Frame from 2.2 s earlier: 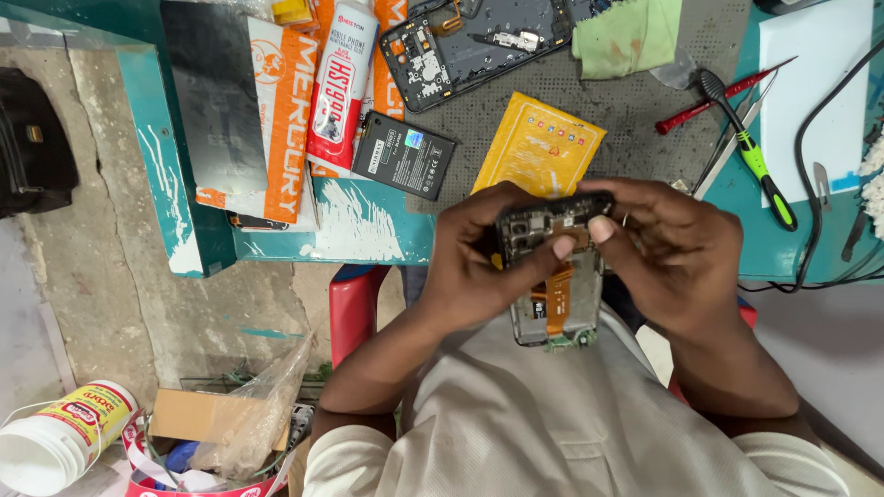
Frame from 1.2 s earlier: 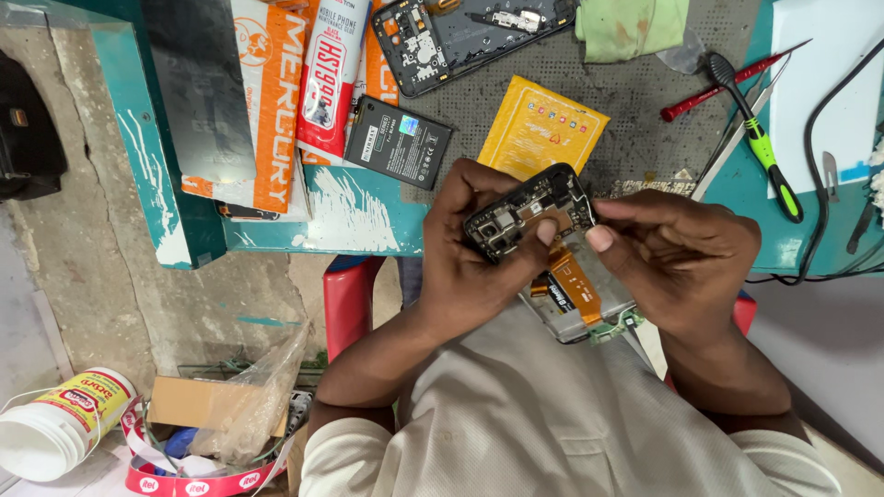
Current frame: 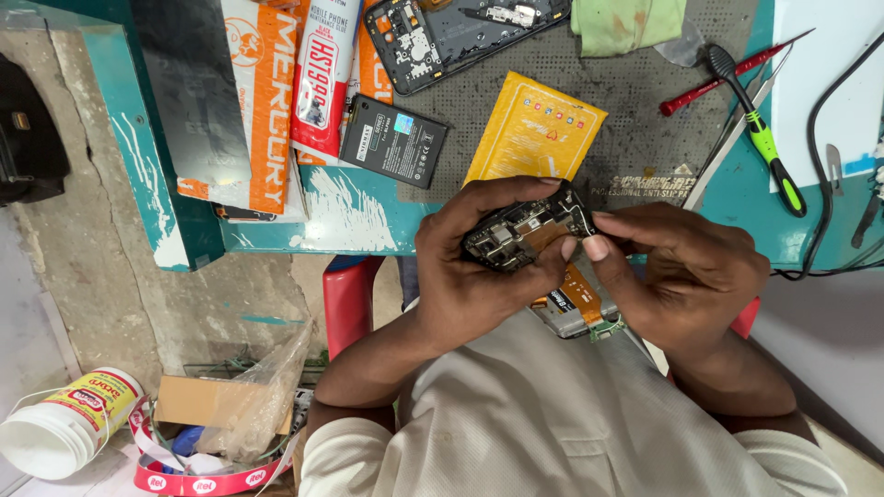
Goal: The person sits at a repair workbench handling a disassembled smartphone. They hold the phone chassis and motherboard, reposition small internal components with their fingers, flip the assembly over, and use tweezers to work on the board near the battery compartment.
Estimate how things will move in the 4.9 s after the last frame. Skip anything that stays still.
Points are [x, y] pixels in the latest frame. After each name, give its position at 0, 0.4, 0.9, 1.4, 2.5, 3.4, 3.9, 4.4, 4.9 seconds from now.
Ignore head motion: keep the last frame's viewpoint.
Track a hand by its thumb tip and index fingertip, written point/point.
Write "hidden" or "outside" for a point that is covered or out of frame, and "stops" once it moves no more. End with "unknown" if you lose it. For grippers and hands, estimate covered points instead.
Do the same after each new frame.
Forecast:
metal tweezers: [733, 131] [733, 131] [733, 131] [733, 131] [733, 131] [753, 106] [796, 146] [822, 175] [846, 201]
green and black toothbrush: [758, 128] [758, 128] [758, 128] [758, 128] [758, 128] [778, 105] [788, 93] [782, 108] [782, 108]
left hand: [564, 247]/[543, 192] [562, 245]/[545, 196] [563, 236]/[542, 196] [556, 229]/[530, 185] [565, 234]/[537, 187] [494, 218]/[458, 165] [519, 225]/[489, 184] [528, 231]/[497, 186] [536, 240]/[506, 199]
right hand: [595, 235]/[614, 213] [595, 237]/[616, 213] [591, 234]/[608, 214] [595, 243]/[606, 201] [598, 234]/[605, 206] [721, 142]/[747, 141] [823, 146]/[816, 143] outside/[876, 169] outside/[875, 218]

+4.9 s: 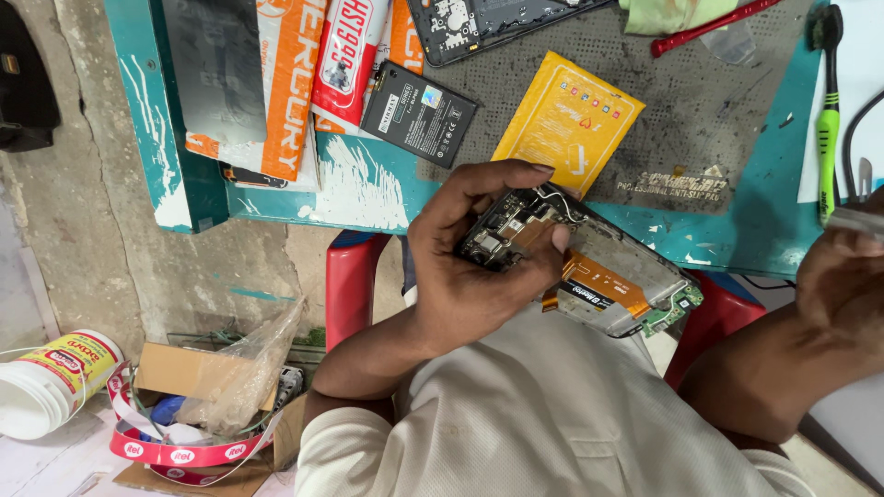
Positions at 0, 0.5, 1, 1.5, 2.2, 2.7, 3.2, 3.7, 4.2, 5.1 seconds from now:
disassembled smartphone chassis with motherboard: [577, 260] [579, 262] [587, 273] [584, 274] [577, 279] [578, 274] [573, 269] [580, 274] stops
metal tweezers: [859, 221] [856, 134] [776, 113] stops
left hand: [558, 232]/[532, 186] [567, 235]/[543, 187] [582, 252]/[580, 199] [586, 256]/[600, 203] [582, 252]/[592, 205] [592, 250]/[592, 200] [589, 246]/[588, 195] [588, 259]/[592, 208] [579, 245]/[592, 199] [565, 240]/[599, 204]
right hand: outside/[883, 240] [827, 184]/[838, 170] [662, 232]/[671, 203] [631, 250]/[639, 223] [633, 255]/[636, 229] [621, 248]/[633, 234] [616, 264]/[628, 243] [620, 249]/[658, 205] [622, 253]/[665, 210] [620, 238]/[635, 207]

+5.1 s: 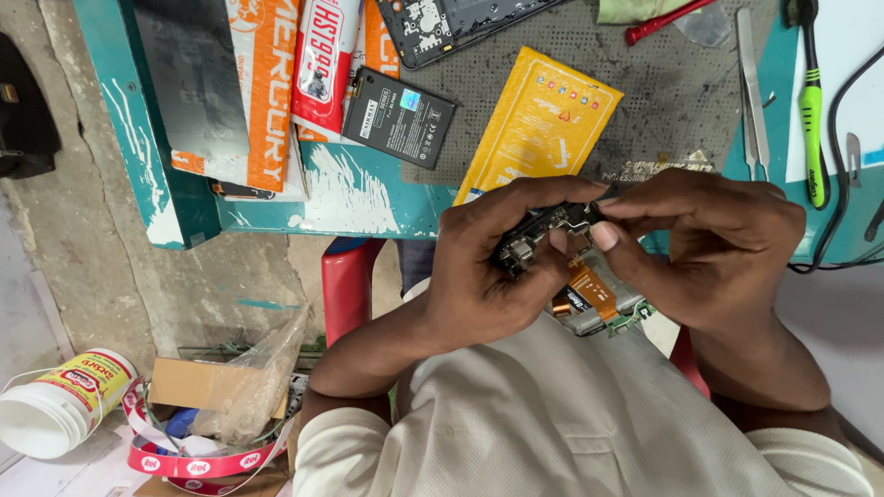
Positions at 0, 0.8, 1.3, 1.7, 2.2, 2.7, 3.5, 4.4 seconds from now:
disassembled smartphone chassis with motherboard: [573, 266] [574, 276] [565, 302] [564, 309] [565, 312] [569, 313] stops
left hand: [552, 234]/[582, 196] [554, 243]/[586, 198] [551, 266]/[582, 209] [534, 266]/[575, 226] [539, 264]/[584, 230] [554, 272]/[591, 227] [558, 275]/[597, 230] [550, 279]/[592, 245]
right hand: [609, 229]/[621, 197] [607, 232]/[624, 210] [596, 260]/[607, 228] [590, 267]/[597, 230] [588, 270]/[598, 240] [592, 276]/[605, 244] [590, 281]/[607, 248] [586, 280]/[618, 245]

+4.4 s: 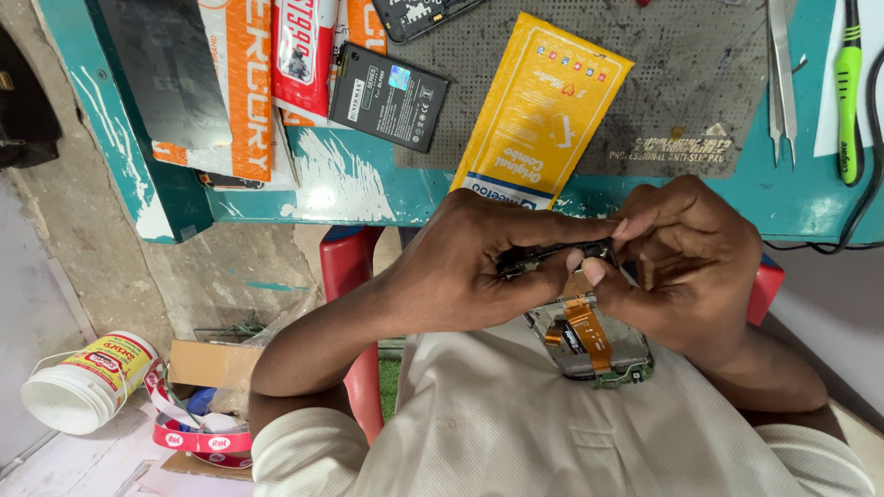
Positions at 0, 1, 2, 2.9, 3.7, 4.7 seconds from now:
disassembled smartphone chassis with motherboard: [577, 305] [584, 303] [550, 285] [558, 286] [562, 287] [577, 283]
left hand: [554, 266]/[599, 230] [586, 267]/[600, 230] [585, 263]/[583, 228] [603, 258]/[593, 229] [607, 269]/[588, 241] [608, 286]/[594, 262]
right hand: [593, 266]/[627, 229] [617, 263]/[652, 227] [616, 244]/[623, 215] [641, 256]/[629, 227] [634, 258]/[634, 236] [635, 284]/[646, 267]

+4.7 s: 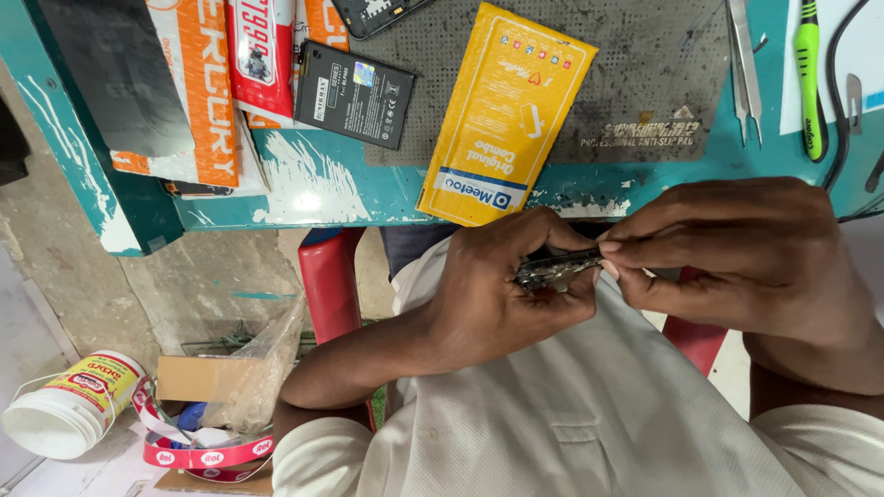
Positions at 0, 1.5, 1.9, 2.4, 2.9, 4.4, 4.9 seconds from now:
disassembled smartphone chassis with motherboard: [557, 273] [557, 265] [548, 263] [541, 251] [558, 269] stops
left hand: [587, 275]/[572, 251] [585, 269]/[571, 242] [582, 259]/[567, 230] [551, 193]/[539, 156] [546, 217]/[546, 183] [569, 236]/[560, 213] [567, 244]/[565, 216]
right hand: [613, 271]/[622, 253] [606, 258]/[620, 235] [605, 247]/[615, 224] [583, 218]/[584, 148] [599, 244]/[601, 196] [589, 234]/[592, 207] [591, 235]/[593, 200]

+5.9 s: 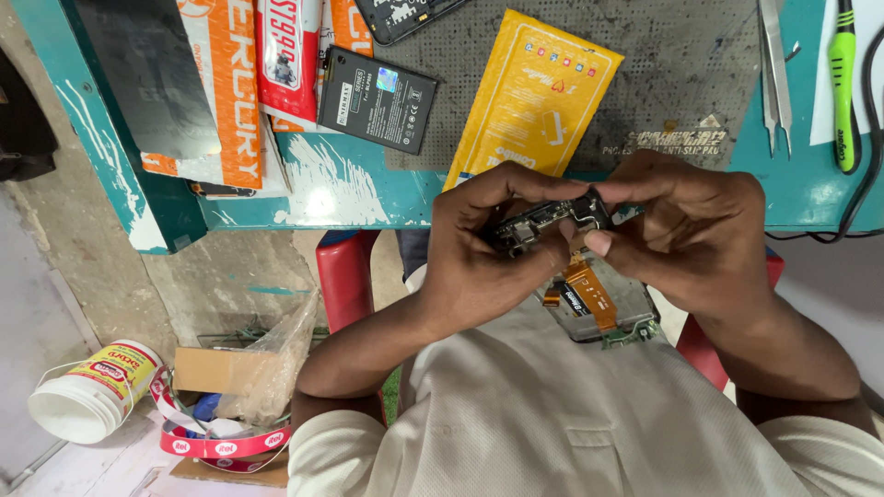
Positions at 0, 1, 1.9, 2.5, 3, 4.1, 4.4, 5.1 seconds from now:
disassembled smartphone chassis with motherboard: [576, 269] [575, 264] [575, 257] [573, 273] [578, 266] [570, 272] [571, 272] [557, 243]
left hand: [565, 232]/[568, 201] [579, 230]/[569, 205] [578, 239]/[580, 212] [568, 228]/[569, 198] [580, 238]/[581, 206] [572, 224]/[575, 191] [572, 225]/[576, 192] [513, 188]/[509, 153]
right hand: [598, 236]/[599, 196] [594, 238]/[596, 191] [599, 236]/[605, 203] [616, 227]/[606, 196] [600, 226]/[604, 202] [614, 208]/[623, 187] [613, 210]/[623, 189] [730, 92]/[766, 75]

